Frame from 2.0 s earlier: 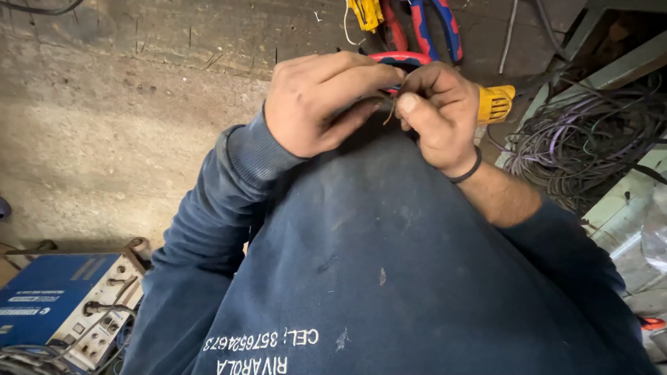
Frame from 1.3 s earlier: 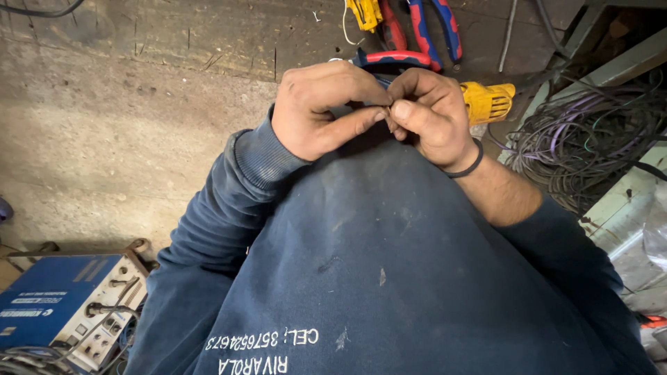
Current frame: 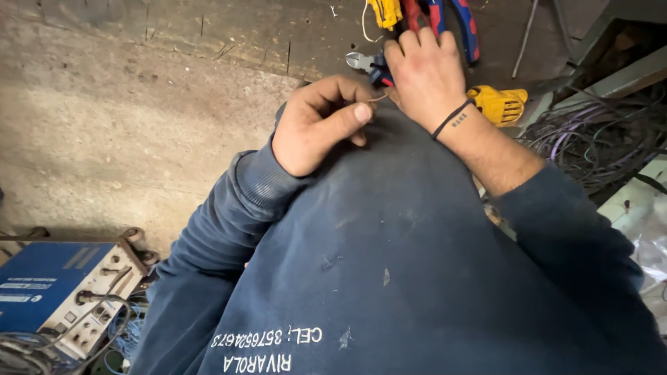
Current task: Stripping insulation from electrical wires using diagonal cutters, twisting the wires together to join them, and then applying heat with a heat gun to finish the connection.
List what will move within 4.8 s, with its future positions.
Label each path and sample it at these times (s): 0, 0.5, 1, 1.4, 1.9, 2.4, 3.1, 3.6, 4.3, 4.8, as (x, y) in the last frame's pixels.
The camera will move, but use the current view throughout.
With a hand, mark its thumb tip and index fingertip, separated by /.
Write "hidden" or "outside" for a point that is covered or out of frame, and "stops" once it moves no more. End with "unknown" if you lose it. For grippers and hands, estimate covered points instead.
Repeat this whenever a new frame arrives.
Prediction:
red and blue diagonal cutters: (384, 71) (449, 54) (458, 89) (462, 81) (452, 82) (447, 88) (443, 90) (428, 84) (427, 96) (420, 100)
short thin wire with brass terminal: (374, 100) (389, 116) (396, 118) (393, 112) (389, 108) (386, 109) (382, 110) (378, 106) (383, 118) (382, 118)
left hand: (363, 110)/(369, 109) (375, 123)/(384, 118) (386, 126)/(387, 123) (385, 123)/(385, 119) (381, 120)/(382, 118) (379, 120)/(377, 120) (376, 118)/(371, 115) (380, 117)/(381, 117) (386, 128)/(376, 127) (386, 130)/(376, 131)
right hand: (391, 90)/(394, 51) (429, 97)/(427, 71) (467, 64)/(464, 45) (456, 62)/(471, 41) (481, 67)/(465, 39) (482, 67)/(461, 39) (480, 63)/(467, 48) (443, 67)/(444, 45) (414, 87)/(422, 56) (414, 83)/(418, 62)

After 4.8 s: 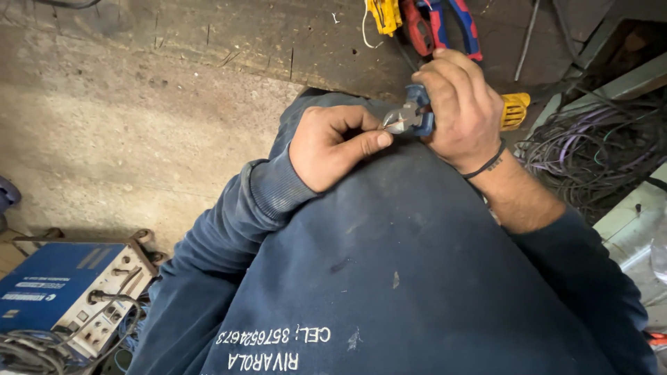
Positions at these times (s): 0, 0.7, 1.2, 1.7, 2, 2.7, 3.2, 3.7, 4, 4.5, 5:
red and blue diagonal cutters: (421, 111) (423, 112) (427, 106) (423, 112) (418, 106) (419, 118) (415, 118) (422, 119) (422, 122) (425, 120) (438, 129)
short thin wire with brass terminal: (385, 127) (383, 129) (383, 125) (382, 126) (379, 122) (384, 130) (383, 127) (389, 131) (389, 134) (396, 140) (414, 148)
left hand: (388, 139)/(379, 140) (386, 141)/(380, 138) (385, 135)/(380, 133) (384, 137)/(377, 138) (380, 132)/(378, 136) (384, 140)/(378, 142) (383, 138)/(378, 141) (390, 141)/(383, 141) (392, 144)/(383, 143) (394, 150)/(382, 144) (394, 155)/(407, 137)
right hand: (417, 93)/(421, 74) (424, 92)/(424, 66) (441, 82)/(434, 66) (415, 99)/(429, 82) (411, 99)/(422, 83) (408, 110)/(422, 93) (400, 116)/(418, 93) (409, 103)/(422, 89) (400, 106)/(421, 95) (411, 103)/(416, 86) (423, 115)/(434, 88)

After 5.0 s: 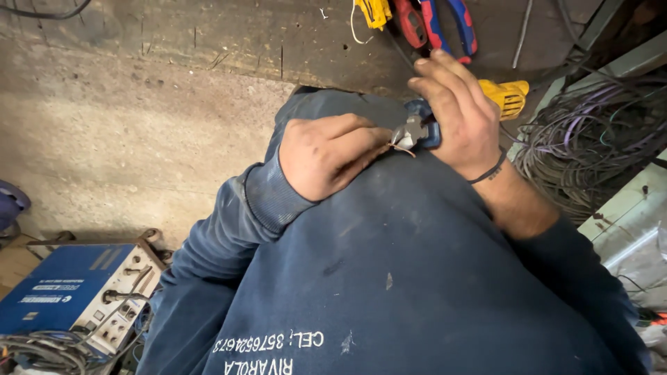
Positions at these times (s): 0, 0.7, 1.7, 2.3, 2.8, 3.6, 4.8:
left hand: (377, 155)/(389, 137) (381, 160)/(395, 133) (369, 147)/(389, 114) (366, 145)/(384, 111) (364, 144)/(379, 107) (363, 147)/(379, 111) (379, 154)/(379, 139)
right hand: (408, 110)/(417, 81) (413, 118)/(424, 84) (422, 119)/(428, 88) (428, 123)/(428, 91) (421, 122)/(423, 98) (420, 121)/(420, 98) (385, 103)/(412, 94)

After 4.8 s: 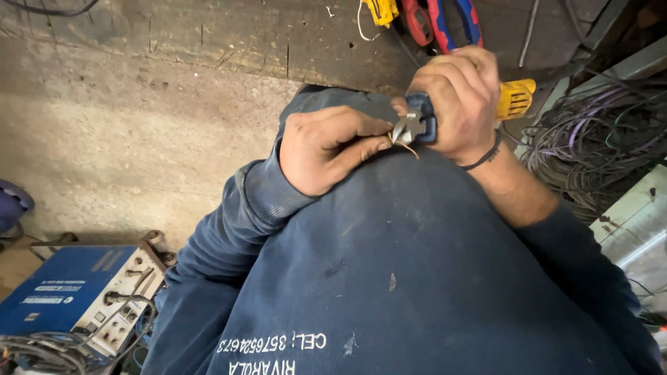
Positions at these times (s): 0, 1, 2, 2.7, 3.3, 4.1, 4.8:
red and blue diagonal cutters: (422, 119) (423, 136) (426, 138) (476, 169) (453, 146) (448, 130) (491, 131)
short thin wire with brass terminal: (401, 145) (414, 169) (416, 162) (418, 178) (407, 161) (398, 146) (400, 160)
left hand: (385, 146)/(385, 131) (393, 173)/(398, 157) (395, 167)/(401, 157) (380, 186)/(404, 166) (381, 185)/(407, 169) (398, 161)/(395, 134) (381, 168)/(386, 160)
right hand: (390, 97)/(419, 87) (397, 127)/(396, 101) (400, 137)/(408, 116) (424, 190)/(439, 167) (414, 165)/(416, 151) (402, 151)/(410, 130) (476, 130)/(483, 102)

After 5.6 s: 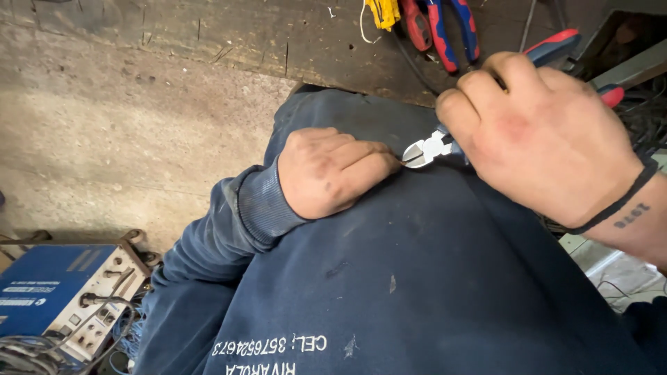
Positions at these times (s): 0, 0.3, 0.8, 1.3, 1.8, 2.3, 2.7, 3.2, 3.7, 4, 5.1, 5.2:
red and blue diagonal cutters: (454, 141) (451, 144) (434, 150) (425, 149) (427, 149) (424, 144) (420, 131) (429, 132) (428, 130) (429, 123) (411, 106) (411, 106)
short thin wire with brass terminal: (402, 164) (402, 163) (391, 170) (387, 170) (383, 171) (380, 162) (375, 155) (388, 169) (384, 168) (382, 153) (377, 129) (375, 128)
left hand: (374, 176)/(392, 159) (376, 176)/(390, 160) (384, 177)/(379, 171) (375, 179)/(381, 169) (367, 178)/(370, 173) (368, 169)/(376, 155) (363, 155)/(371, 118) (377, 170)/(384, 138) (377, 170)/(387, 132) (378, 161)/(384, 120) (379, 142)/(375, 134) (377, 140)/(372, 134)
right hand: (475, 128)/(459, 97) (471, 126)/(464, 102) (454, 134)/(453, 121) (436, 134)/(426, 106) (444, 144)/(421, 115) (439, 149)/(424, 115) (424, 142)/(414, 96) (428, 91)/(426, 83) (432, 91)/(426, 79) (446, 85)/(439, 76) (382, 84)/(410, 78) (398, 88)/(409, 78)

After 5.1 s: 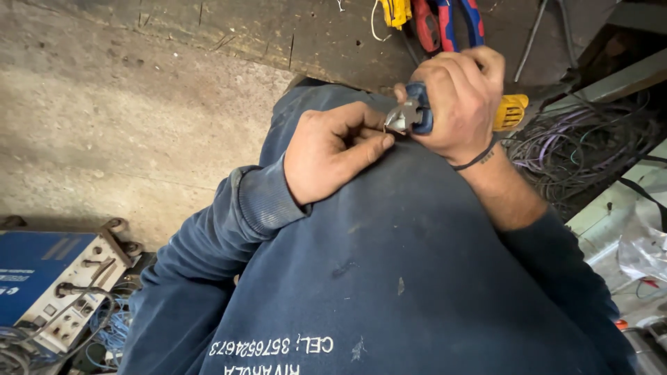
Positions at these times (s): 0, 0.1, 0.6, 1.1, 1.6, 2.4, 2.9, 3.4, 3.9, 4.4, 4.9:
red and blue diagonal cutters: (419, 108) (418, 108) (416, 108) (416, 109) (411, 113) (454, 120) (480, 124) (447, 124) (427, 117) (330, 80) (400, 94)
short thin wire with brass terminal: (386, 129) (385, 128) (386, 132) (389, 135) (391, 141) (399, 145) (406, 150) (396, 140) (397, 153) (367, 135) (315, 95)
left hand: (388, 142)/(383, 134) (386, 140)/(380, 134) (389, 145)/(375, 147) (393, 146)/(381, 151) (396, 151)/(377, 150) (401, 156)/(399, 150) (406, 161)/(399, 156) (397, 156)/(387, 161) (394, 162)/(395, 150) (363, 147)/(363, 135) (318, 105)/(308, 104)
right hand: (392, 84)/(420, 80) (406, 90)/(418, 80) (399, 95)/(416, 74) (394, 95)/(415, 76) (379, 88)/(407, 78) (638, 90)/(620, 68) (469, 123)/(481, 92) (459, 112)/(455, 83) (425, 134)/(431, 93) (341, 99)/(337, 63) (369, 111)/(380, 86)

